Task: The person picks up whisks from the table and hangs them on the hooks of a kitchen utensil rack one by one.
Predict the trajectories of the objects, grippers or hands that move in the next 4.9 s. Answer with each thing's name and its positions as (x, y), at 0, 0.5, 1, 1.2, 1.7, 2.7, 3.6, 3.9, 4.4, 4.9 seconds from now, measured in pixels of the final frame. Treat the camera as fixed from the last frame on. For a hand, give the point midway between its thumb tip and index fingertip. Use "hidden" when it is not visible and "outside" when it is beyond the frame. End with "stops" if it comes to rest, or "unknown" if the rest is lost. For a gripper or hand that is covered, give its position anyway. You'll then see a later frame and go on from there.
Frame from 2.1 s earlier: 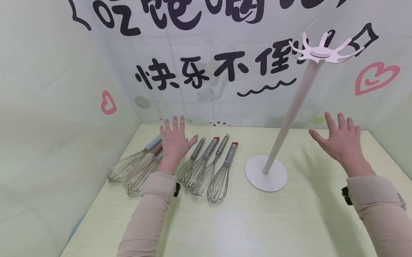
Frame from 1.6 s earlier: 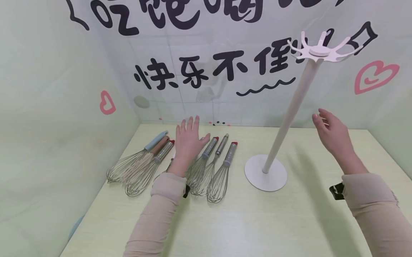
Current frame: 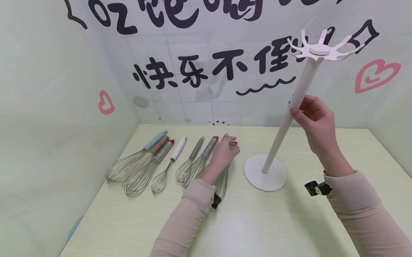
steel whisk with red cap: (226, 170) (227, 168) (228, 164) (228, 164) (229, 163) (233, 154) (239, 141) (240, 131) (245, 118) (254, 106)
left hand: (231, 143) (228, 149) (226, 151) (225, 152) (225, 154) (229, 145) (235, 130) (235, 121) (241, 105) (250, 95)

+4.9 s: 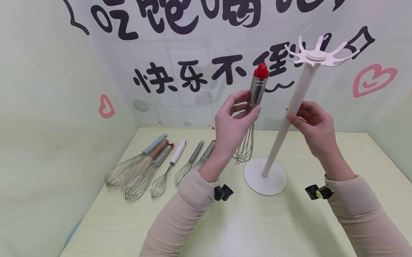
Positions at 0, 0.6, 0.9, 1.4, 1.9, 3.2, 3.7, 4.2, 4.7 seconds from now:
steel whisk with red cap: (252, 110) (260, 108) (262, 107) (260, 109) (266, 109) (276, 112) stops
left hand: (249, 99) (260, 96) (261, 95) (264, 96) (268, 98) (271, 107) (271, 112) (258, 110) (235, 118)

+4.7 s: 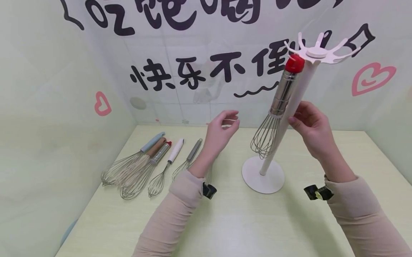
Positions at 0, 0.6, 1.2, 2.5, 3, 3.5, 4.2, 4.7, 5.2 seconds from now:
slim all-steel whisk with hanging loop: (215, 154) (215, 154) (215, 154) (215, 154) (216, 155) (216, 155) (217, 153) (215, 150) (215, 145)
white utensil rack with hooks: (285, 123) (285, 123) (283, 122) (273, 118) stops
left hand: (233, 117) (218, 131) (214, 138) (213, 147) (213, 148) (212, 151) (212, 150) (209, 145) (211, 140)
right hand: (282, 111) (282, 112) (279, 111) (268, 107) stops

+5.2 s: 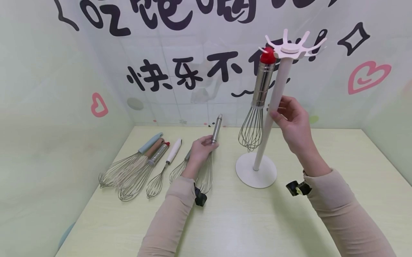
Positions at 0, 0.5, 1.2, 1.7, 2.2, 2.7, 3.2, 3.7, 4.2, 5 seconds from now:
slim all-steel whisk with hanging loop: (213, 145) (214, 137) (219, 130) (218, 124) (218, 119) (219, 117) (220, 116) (219, 111) (221, 110) (218, 105)
white utensil rack with hooks: (270, 118) (270, 118) (270, 117) (268, 117) (266, 116) (261, 114) (256, 114) (255, 113) (254, 113) (251, 114)
left hand: (209, 139) (210, 133) (214, 127) (212, 121) (213, 115) (215, 112) (216, 109) (215, 104) (216, 103) (213, 98)
right hand: (265, 106) (265, 105) (265, 107) (264, 107) (260, 104) (255, 102) (250, 100) (250, 99) (249, 100) (245, 101)

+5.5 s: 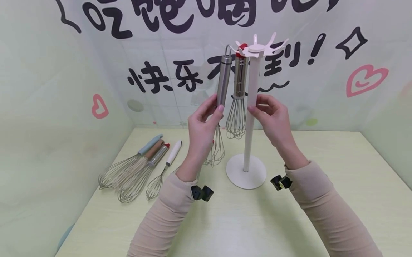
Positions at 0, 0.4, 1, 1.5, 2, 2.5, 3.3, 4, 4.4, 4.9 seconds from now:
slim all-steel whisk with hanging loop: (220, 107) (221, 106) (225, 108) (228, 110) (232, 111) (235, 110) stops
left hand: (215, 100) (215, 99) (220, 101) (223, 104) (227, 109) (229, 113) (224, 115) (212, 125) (205, 131) (201, 135)

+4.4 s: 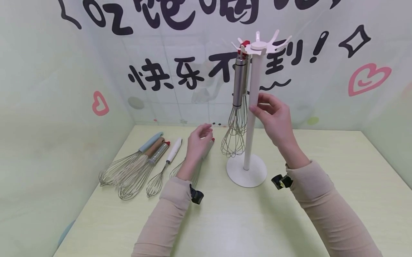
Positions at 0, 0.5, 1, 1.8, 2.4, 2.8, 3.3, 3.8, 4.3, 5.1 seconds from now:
steel whisk with red cap: (203, 156) (203, 156) (203, 156) (203, 156) (201, 158) (201, 157) (201, 157) (202, 150) (204, 146) (207, 131)
left hand: (206, 129) (201, 134) (198, 141) (198, 148) (199, 150) (199, 151) (199, 151) (199, 145) (201, 140) (203, 121)

